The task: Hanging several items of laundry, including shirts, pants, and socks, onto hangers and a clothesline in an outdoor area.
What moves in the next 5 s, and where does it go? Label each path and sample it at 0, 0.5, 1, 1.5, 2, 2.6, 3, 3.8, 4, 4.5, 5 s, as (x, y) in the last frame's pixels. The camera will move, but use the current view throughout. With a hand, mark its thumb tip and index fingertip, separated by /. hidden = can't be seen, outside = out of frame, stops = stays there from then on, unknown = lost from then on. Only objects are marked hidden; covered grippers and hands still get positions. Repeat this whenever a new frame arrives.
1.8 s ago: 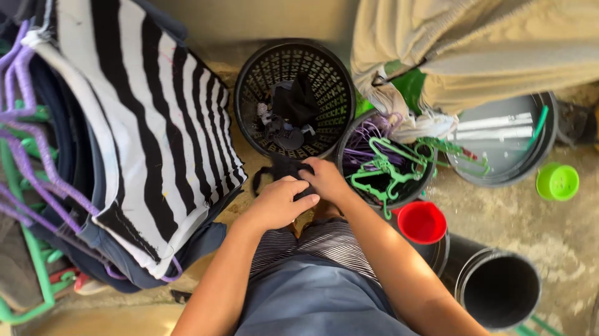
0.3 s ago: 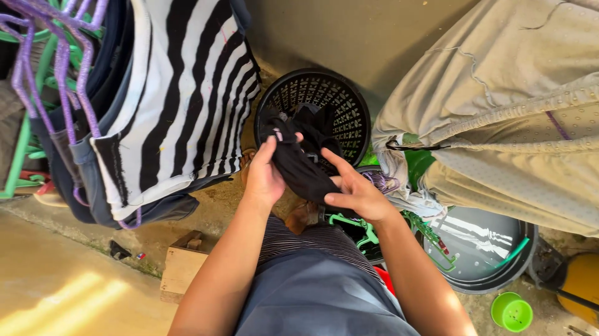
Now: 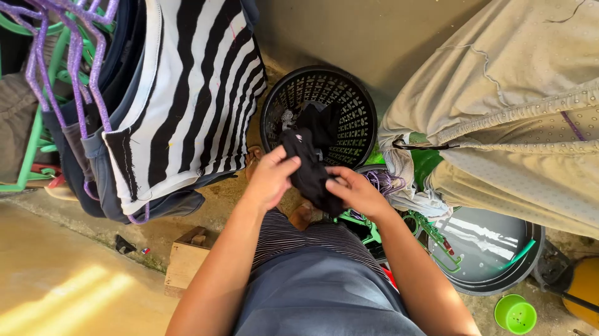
black tank top with pink tag: (309, 171) (302, 161) (315, 167) (307, 173) (319, 173) (320, 166) (310, 150) (287, 155) (277, 151) (283, 146) (287, 130)
green plastic hanger: hidden hidden hidden hidden (357, 229) (357, 229) (379, 182) (340, 197) (363, 202) (371, 156) (351, 155)
left hand: (297, 158)/(304, 150) (283, 176)/(265, 154) (297, 159)/(295, 160) (308, 173)/(306, 173) (311, 185)/(312, 181) (320, 172)/(323, 165) (307, 159)/(297, 128) (265, 165)/(256, 109) (252, 156)/(243, 106) (273, 150)/(267, 104) (285, 140)/(280, 91)
right hand: (329, 185)/(323, 173) (374, 139)/(361, 140) (301, 190)/(302, 184) (336, 210)/(331, 202) (353, 230)/(346, 236) (362, 232)/(361, 232) (385, 222)/(395, 201) (321, 152)/(326, 150) (326, 154)/(330, 154) (352, 156)/(353, 163) (355, 167)/(362, 169)

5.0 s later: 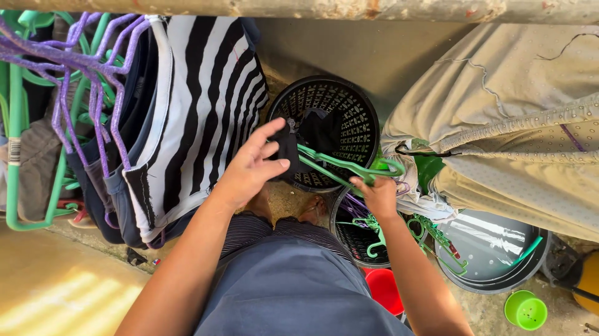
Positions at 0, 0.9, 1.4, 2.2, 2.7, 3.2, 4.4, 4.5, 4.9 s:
black tank top with pink tag: (285, 154) (278, 152) (278, 149) (289, 118) (310, 128) (337, 135) (321, 153) (318, 151) (310, 166)
green plastic hanger: (348, 168) (331, 171) (319, 163) (335, 138) (374, 144) (414, 145) (355, 116) (342, 112) (329, 116)
left hand: (284, 163)/(279, 118) (271, 148)/(273, 114) (270, 152)/(274, 122) (308, 155)/(296, 133) (273, 141)/(269, 138) (289, 166)/(279, 163) (292, 223)/(302, 194) (299, 225)/(316, 202) (285, 210)/(296, 197)
right hand: (352, 179)/(358, 180) (341, 181)/(349, 179) (336, 178)/(343, 176) (352, 194)/(351, 202) (367, 196)/(371, 213) (404, 164)/(401, 182) (364, 110)/(348, 120) (347, 112)/(328, 119) (342, 108)/(309, 122)

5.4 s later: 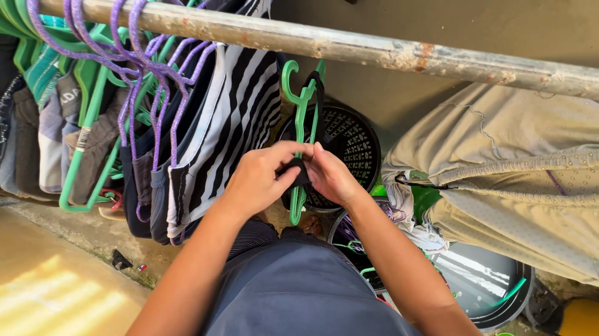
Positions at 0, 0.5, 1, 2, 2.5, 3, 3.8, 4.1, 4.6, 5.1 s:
black tank top with pink tag: (299, 163) (275, 169) (245, 135) (299, 169) stops
green plastic hanger: (303, 135) (278, 139) (226, 85) (244, 137) (244, 137) (244, 137) (244, 137) (244, 137) (244, 137) hidden
dark charcoal garment: (349, 148) (349, 148) (349, 148) (349, 148) (349, 148) (342, 162) (402, 200) (421, 213) (447, 220) (385, 214)
left hand: (297, 171)/(303, 149) (264, 160)/(257, 146) (192, 184)/(170, 168) (321, 203)/(314, 197) (308, 192)/(308, 187) (306, 198)/(304, 194) (316, 178)/(314, 179) (326, 188)/(323, 181) (314, 172)/(321, 169) (312, 193)/(312, 181)
right hand: (318, 145)/(291, 146) (274, 164)/(265, 156) (206, 156)/(199, 141) (357, 208)/(356, 207) (323, 188)/(326, 182) (319, 191)/(323, 185) (349, 204)/(353, 188) (370, 207)/(374, 187) (355, 222)/(360, 207) (363, 252)/(366, 249)

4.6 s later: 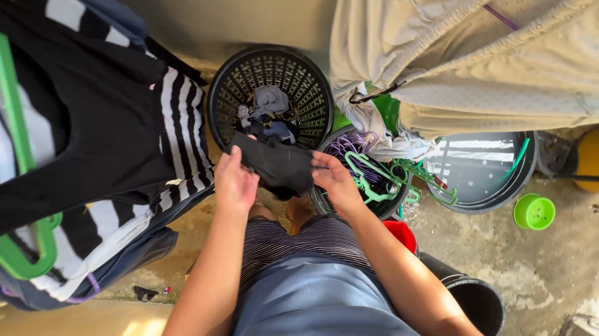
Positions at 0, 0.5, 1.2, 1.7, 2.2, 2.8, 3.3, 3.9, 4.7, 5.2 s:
dark charcoal garment: (278, 166) (291, 168) (307, 158) (312, 156) (317, 153) (325, 151) (324, 152) (326, 150) (323, 149) (320, 150)
green plastic hanger: (373, 177) (373, 177) (367, 183) (370, 189) (366, 190) (371, 192) (371, 178) (365, 191) (366, 182) (371, 190)
green clip hanger with red peg: (432, 182) (432, 182) (432, 182) (432, 182) (432, 182) (432, 182) (432, 182) (422, 191) (394, 163) (393, 162)
left hand: (234, 147)/(244, 138) (252, 169)/(250, 154) (263, 163)/(266, 150) (266, 164)/(269, 153) (272, 164)/(274, 150) (278, 166)/(281, 151) (276, 166)/(279, 151) (279, 164)/(281, 148) (277, 168)/(277, 152) (275, 171)/(276, 156)
right hand: (315, 175)/(314, 156) (357, 193)/(359, 188) (358, 209)/(367, 189) (369, 206)/(372, 200) (354, 201)/(360, 199) (374, 204)/(372, 196) (371, 195)/(373, 187) (386, 196)/(389, 191) (367, 204)/(373, 206) (372, 217)/(377, 209)

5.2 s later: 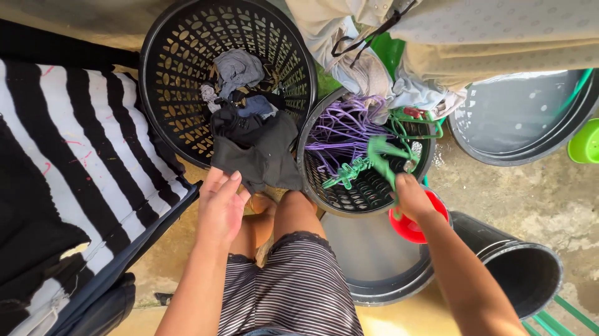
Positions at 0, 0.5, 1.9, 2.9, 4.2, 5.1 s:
green plastic hanger: (386, 163) (369, 154) (385, 139) (385, 142) (387, 149) (357, 185)
left hand: (238, 176)/(235, 150) (241, 174)/(237, 147) (237, 177)/(231, 146) (231, 179)/(226, 149) (249, 180)/(241, 150) (241, 185)/(232, 153)
right hand: (393, 194)/(397, 183) (386, 175)/(381, 166) (367, 163)/(372, 153) (373, 168)/(380, 156) (385, 167)/(392, 167) (340, 194)/(365, 182)

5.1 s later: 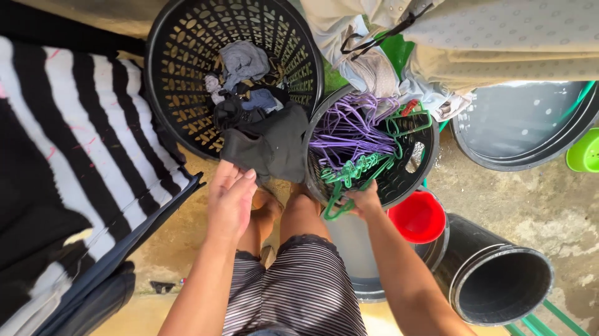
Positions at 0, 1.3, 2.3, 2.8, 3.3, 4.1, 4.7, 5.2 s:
dark charcoal garment: (269, 149) outside (167, 206) (91, 172) (177, 245) (177, 235) (166, 276) (157, 269)
green plastic hanger: (365, 182) (344, 142) (341, 138) (286, 183) (262, 150) (149, 209) (112, 254) (89, 257)
left hand: (252, 174)/(244, 139) (49, 257)/(34, 157) (69, 233)/(60, 184) (22, 293)/outside outside (113, 261)/(63, 227) (136, 306)/(68, 266) (141, 285)/(70, 263)
right hand: (348, 191)/(373, 180) (376, 239)/(361, 226) (265, 241)/(260, 226) (181, 251)/(167, 243) (302, 177)/(298, 169) (271, 223)/(286, 210) (259, 258)/(245, 220) (253, 248)/(230, 185)

